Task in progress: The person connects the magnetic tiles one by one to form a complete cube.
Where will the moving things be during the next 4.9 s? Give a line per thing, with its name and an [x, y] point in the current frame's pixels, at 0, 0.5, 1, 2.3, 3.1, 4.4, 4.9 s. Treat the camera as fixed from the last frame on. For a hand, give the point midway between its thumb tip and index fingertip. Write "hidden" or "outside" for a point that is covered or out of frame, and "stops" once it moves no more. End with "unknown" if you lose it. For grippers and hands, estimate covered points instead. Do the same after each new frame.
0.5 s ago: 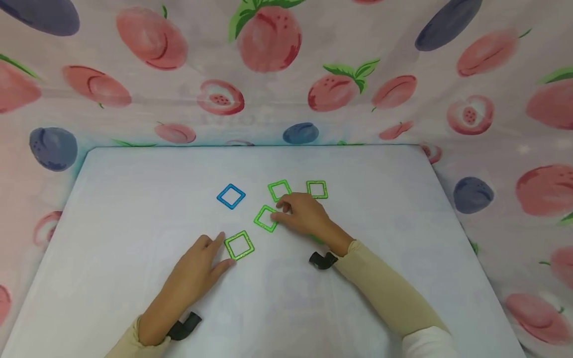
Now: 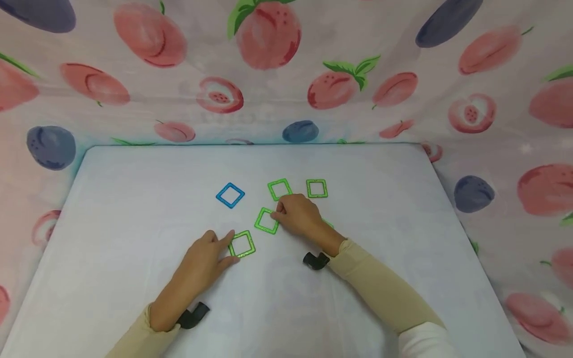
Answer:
green square magnetic tile: [242, 245] [251, 246] [257, 244] [262, 239] [263, 235] [254, 239] [254, 237]
green square magnetic tile: [268, 221] [281, 212] [277, 214] [263, 220] [264, 219] [249, 224] [247, 223]
left hand: [237, 245] [250, 246] [252, 240] [257, 241] [258, 237] [246, 225] [244, 231]
right hand: [277, 216] [290, 212] [282, 216] [269, 221] [270, 219] [255, 221] [244, 192]

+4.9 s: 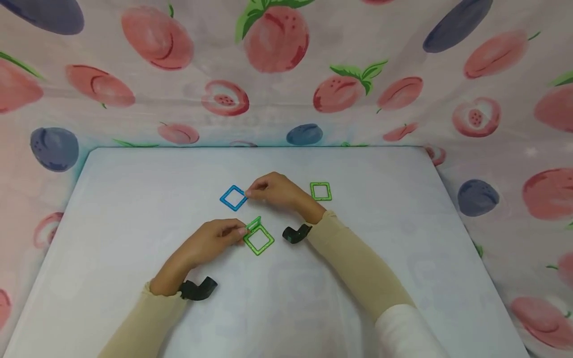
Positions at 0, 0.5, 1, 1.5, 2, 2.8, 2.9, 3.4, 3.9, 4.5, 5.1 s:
green square magnetic tile: [252, 226] [252, 226] [253, 226] [252, 226] [251, 225] [251, 225] [250, 225] [250, 224] [250, 224] [246, 227] [240, 232]
blue square magnetic tile: [235, 198] [234, 198] [235, 200] [249, 192] [272, 210] [267, 223] [266, 222] [263, 221] [264, 220] [262, 221] [253, 220]
left hand: [249, 234] [248, 235] [249, 235] [248, 235] [248, 235] [249, 235] [249, 235] [248, 235] [248, 235] [242, 233] [246, 218]
right hand: [248, 195] [243, 195] [246, 198] [256, 192] [277, 214] [270, 225] [269, 226] [267, 226] [272, 224] [270, 225] [262, 220]

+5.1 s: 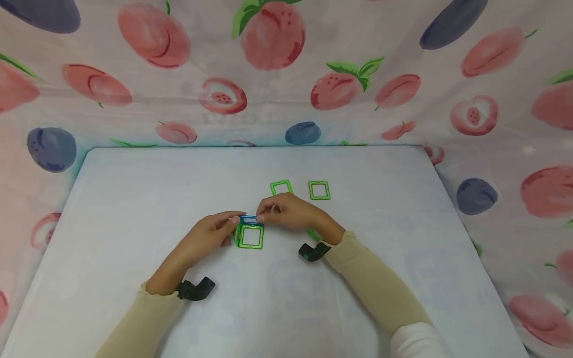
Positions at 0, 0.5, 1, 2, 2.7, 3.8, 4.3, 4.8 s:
green square magnetic tile: [282, 189] [282, 189] [281, 189] [275, 193] [273, 218] [264, 223] stops
right hand: [259, 220] [256, 217] [275, 185] [283, 189] [276, 220] [258, 207] [258, 211] [277, 203]

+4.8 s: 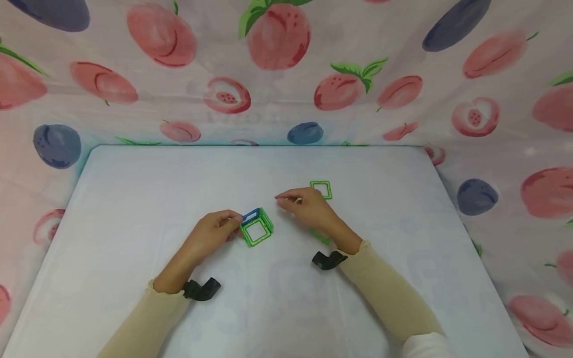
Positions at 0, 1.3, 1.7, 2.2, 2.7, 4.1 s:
green square magnetic tile: [256, 232] [270, 235] stops
green square magnetic tile: [245, 235] [270, 244] stops
blue square magnetic tile: [251, 216] [257, 227] stops
green square magnetic tile: [321, 236] [315, 225] [298, 230] [286, 231] stops
left hand: [244, 221] [261, 242] [263, 242] [263, 242] [259, 221] [265, 224]
right hand: [279, 201] [315, 225] [295, 228] [281, 229] [283, 218] [282, 228]

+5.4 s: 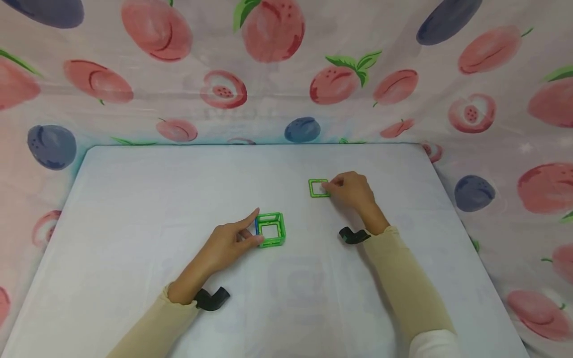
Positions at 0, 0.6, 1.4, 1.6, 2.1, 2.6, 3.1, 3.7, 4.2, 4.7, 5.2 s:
green square magnetic tile: [320, 188] [316, 192] [289, 216] [280, 224] [271, 227] stops
right hand: [328, 186] [325, 192] [296, 211] [287, 216] [275, 218] [270, 219] [287, 223] [283, 228] [278, 228] stops

